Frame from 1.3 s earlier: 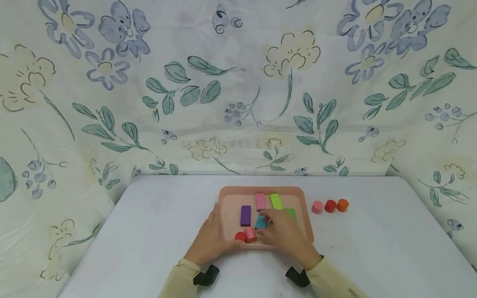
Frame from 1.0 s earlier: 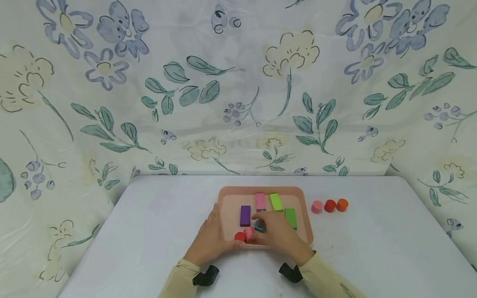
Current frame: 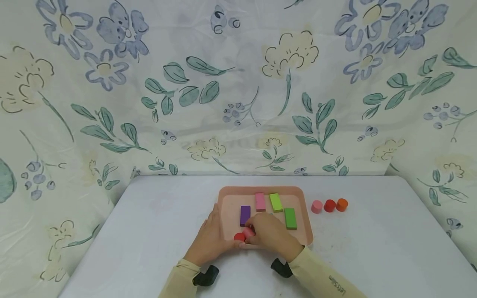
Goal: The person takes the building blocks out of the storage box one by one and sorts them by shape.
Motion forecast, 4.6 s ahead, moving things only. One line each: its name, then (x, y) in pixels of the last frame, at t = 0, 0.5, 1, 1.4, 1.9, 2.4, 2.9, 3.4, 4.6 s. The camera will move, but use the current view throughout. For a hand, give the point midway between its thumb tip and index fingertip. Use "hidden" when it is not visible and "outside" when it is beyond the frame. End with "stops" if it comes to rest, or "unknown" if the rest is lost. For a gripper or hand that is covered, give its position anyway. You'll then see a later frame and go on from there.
pink cylinder block: (249, 233) (251, 229) (259, 221) (269, 216) (282, 209) (293, 206) (305, 203) (316, 199) (345, 195)
right hand: (235, 234) (237, 230) (245, 219) (254, 215) (267, 207) (278, 206) (290, 202) (302, 200) (330, 194)

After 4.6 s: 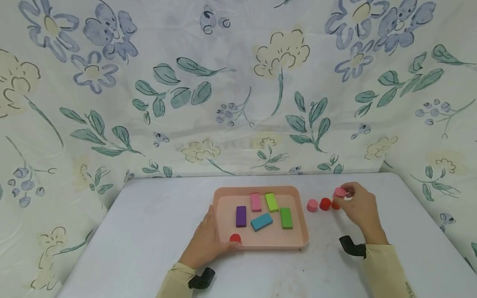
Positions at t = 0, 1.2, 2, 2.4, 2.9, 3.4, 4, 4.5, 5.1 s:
pink cylinder block: (340, 193) (350, 195) (349, 201) stops
right hand: (325, 193) (336, 194) (335, 200) (335, 200) (331, 193) (306, 195) (281, 203) (256, 215) (231, 227)

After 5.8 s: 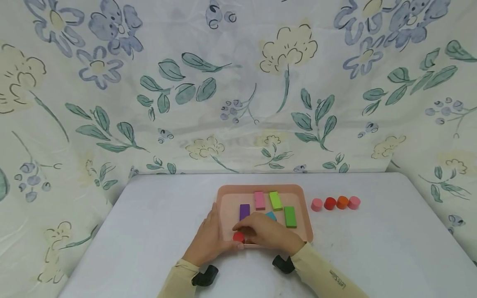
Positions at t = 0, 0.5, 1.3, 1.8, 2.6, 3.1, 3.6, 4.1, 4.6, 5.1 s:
red cylinder block: (238, 237) (239, 236) (246, 228) (255, 221) (276, 214) (288, 212) (296, 209) (307, 204) (319, 199) (331, 196)
right hand: (227, 234) (225, 235) (232, 228) (241, 223) (262, 215) (271, 213) (281, 209) (293, 205) (304, 201) (316, 197)

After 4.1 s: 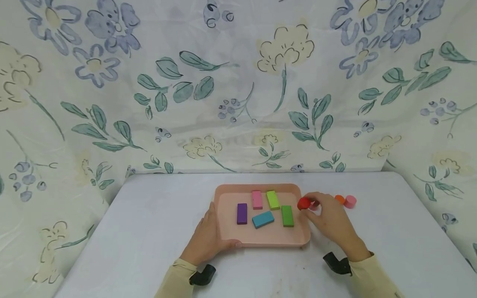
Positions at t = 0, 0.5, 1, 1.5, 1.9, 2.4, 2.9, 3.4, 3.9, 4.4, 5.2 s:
red cylinder block: (304, 203) (316, 198) (328, 195) (338, 192) (349, 190) (357, 190) (363, 192) (365, 195) (363, 199) stops
right hand: (290, 204) (301, 200) (313, 196) (324, 192) (334, 190) (342, 189) (349, 191) (350, 196) (350, 200) (350, 199) (335, 189)

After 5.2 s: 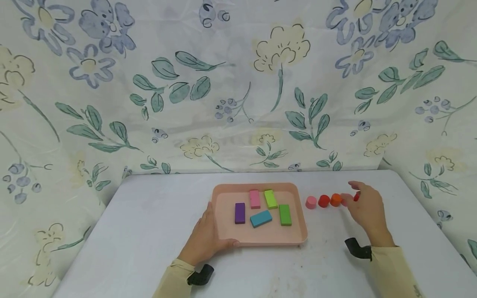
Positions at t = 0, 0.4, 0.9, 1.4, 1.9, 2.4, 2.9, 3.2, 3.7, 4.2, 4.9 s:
green rectangular block: (285, 214) (285, 214) (285, 214) (285, 214) (285, 214) (285, 214) (282, 214) (282, 214) (284, 212) (287, 212) (298, 210)
right hand: (332, 188) (317, 189) (301, 195) (283, 203) (269, 209) (270, 216) (270, 217) (270, 218) (270, 214) (272, 212) (283, 212)

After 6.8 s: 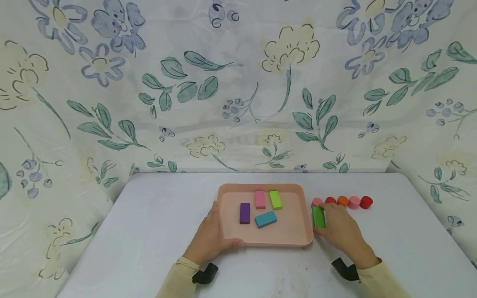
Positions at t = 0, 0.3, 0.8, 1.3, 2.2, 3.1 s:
right hand: (304, 218) (304, 219) (304, 222) (304, 222) (299, 215) (270, 215)

